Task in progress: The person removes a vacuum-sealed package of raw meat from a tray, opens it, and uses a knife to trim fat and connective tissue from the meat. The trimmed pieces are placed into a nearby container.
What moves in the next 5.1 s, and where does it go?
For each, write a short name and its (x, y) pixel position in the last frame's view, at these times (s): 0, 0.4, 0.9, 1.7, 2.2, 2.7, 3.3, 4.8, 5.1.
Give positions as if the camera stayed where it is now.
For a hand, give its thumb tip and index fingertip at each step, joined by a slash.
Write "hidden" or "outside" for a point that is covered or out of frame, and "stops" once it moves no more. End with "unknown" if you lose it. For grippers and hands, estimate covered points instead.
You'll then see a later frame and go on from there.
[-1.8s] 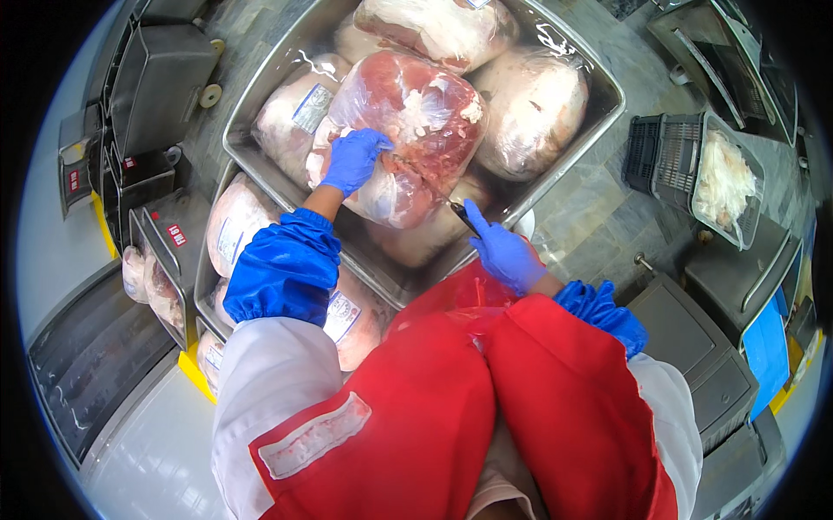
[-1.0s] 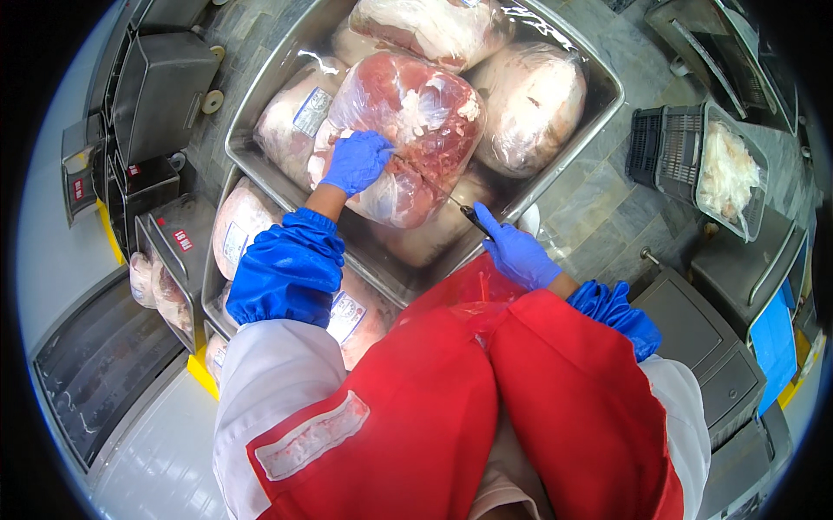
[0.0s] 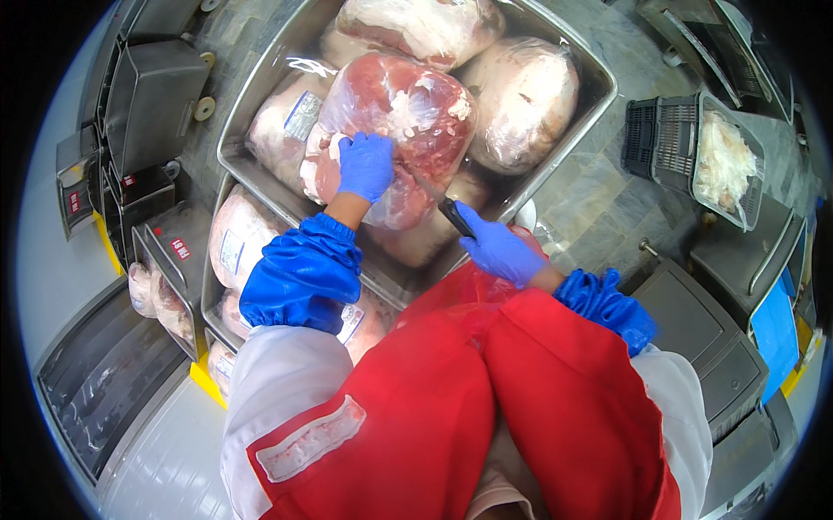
black-handled knife: (441, 200) (434, 198) (440, 187) (474, 193) (717, 235) (736, 270) (679, 174) (468, 166) (430, 180)
small translucent scrap of trimming: hidden hidden (364, 150) (374, 93) (745, 149) hidden hidden hidden hidden
left hand: (384, 159)/(384, 151) (368, 151)/(366, 146) (353, 146)/(352, 141) (356, 91)/(357, 82) (744, 136)/(748, 125) (777, 180)/(781, 165) (644, 109)/(635, 100) (368, 157)/(362, 142) (343, 159)/(337, 155)
right hand: (465, 241)/(460, 201) (474, 238)/(462, 201) (476, 228)/(466, 184) (516, 254)/(515, 202) (701, 279)/(718, 254) (719, 298)/(733, 286) (701, 234)/(688, 192) (528, 196)/(497, 155) (468, 211)/(448, 169)

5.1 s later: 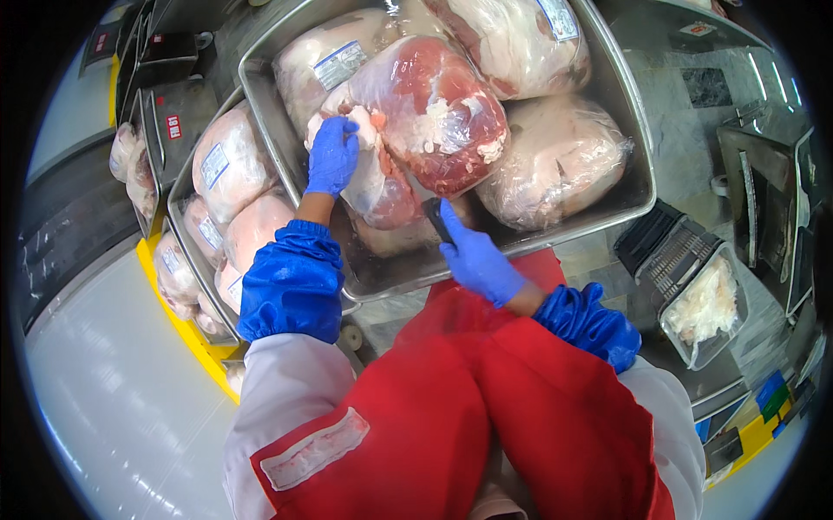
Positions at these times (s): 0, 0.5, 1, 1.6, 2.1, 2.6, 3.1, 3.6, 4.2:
black-handled knife: (427, 200) (438, 203) (424, 209) (428, 203) (437, 170) (429, 183) (433, 186) (418, 124) (407, 119)
large unwrapped cut of raw meat: (414, 127) (412, 126) (407, 123) (418, 127) (412, 126) (409, 126) (414, 120) (406, 125) (396, 125)
left hand: (355, 133)/(352, 124) (359, 124)/(360, 126) (351, 134)/(355, 134) (347, 137)/(350, 130) (355, 135)/(354, 126) (354, 144)/(356, 133) (352, 137)/(355, 129) (360, 146)/(364, 133) (371, 146)/(373, 143)
right hand: (447, 247)/(450, 198) (460, 250)/(458, 197) (444, 247)/(444, 208) (459, 248)/(444, 203) (468, 221)/(456, 167) (464, 229)/(441, 181) (459, 237)/(456, 181) (472, 153)/(434, 121) (447, 130)/(425, 118)

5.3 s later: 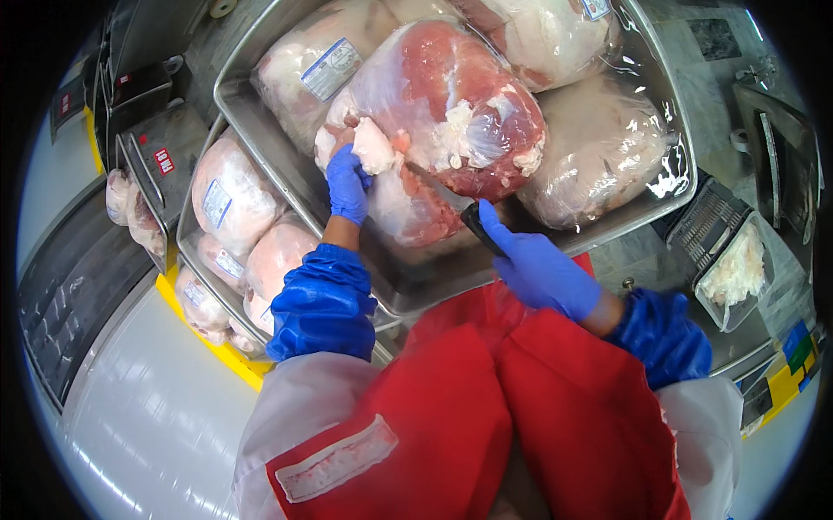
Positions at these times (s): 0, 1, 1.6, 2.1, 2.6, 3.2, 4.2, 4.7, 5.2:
black-handled knife: (465, 208) (436, 185) (436, 184) (518, 141) (607, 167) (248, 289) (228, 333) stops
large unwrapped cut of raw meat: (432, 127) (436, 130) (430, 129) (420, 136) (420, 135) (393, 143) (393, 143) (413, 136) (395, 147)
left hand: (355, 154)/(362, 148) (351, 153)/(360, 147) (364, 155)/(366, 136) (369, 157)/(379, 153) (386, 144)/(384, 138) (405, 239)/(406, 239) (398, 208)/(407, 202) (370, 213)/(379, 203) (380, 211)/(385, 203)
right hand: (504, 270)/(491, 207) (462, 233)/(452, 182) (479, 242)/(452, 184) (563, 202)/(534, 145) (635, 225)/(632, 188) (214, 304)/(211, 291) (587, 63)/(570, 66) (510, 124)/(498, 110) (421, 152)/(400, 133)

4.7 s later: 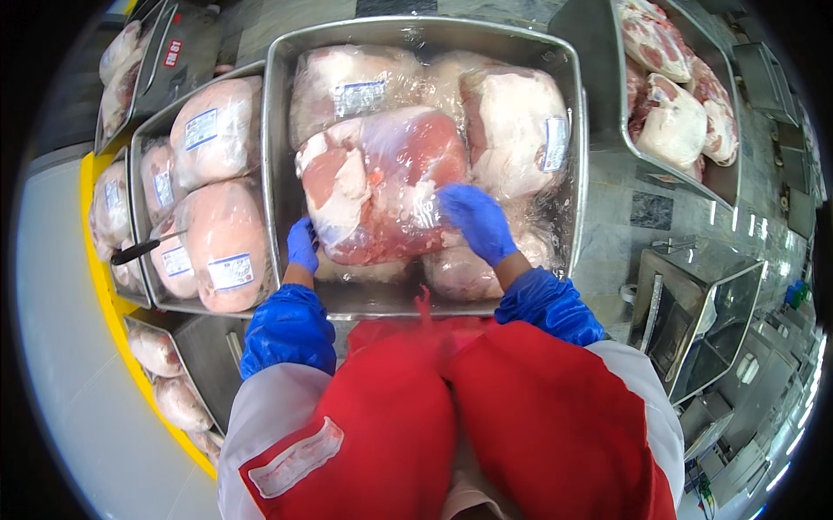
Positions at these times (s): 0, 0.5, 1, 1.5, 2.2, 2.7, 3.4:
large unwrapped cut of raw meat: (385, 183) (373, 184) (366, 185) (383, 186) (383, 179) (381, 174) (543, 166)
left hand: (306, 221)/(316, 217) (315, 223)/(321, 220) (315, 224)/(323, 223) (308, 197)/(321, 192) unknown
right hand: (451, 210)/(449, 197) (380, 197)/(373, 176) (394, 207)/(381, 196) (485, 202)/(479, 196) (451, 215)/(446, 205) (473, 190)/(457, 185) (616, 229)/(612, 220)

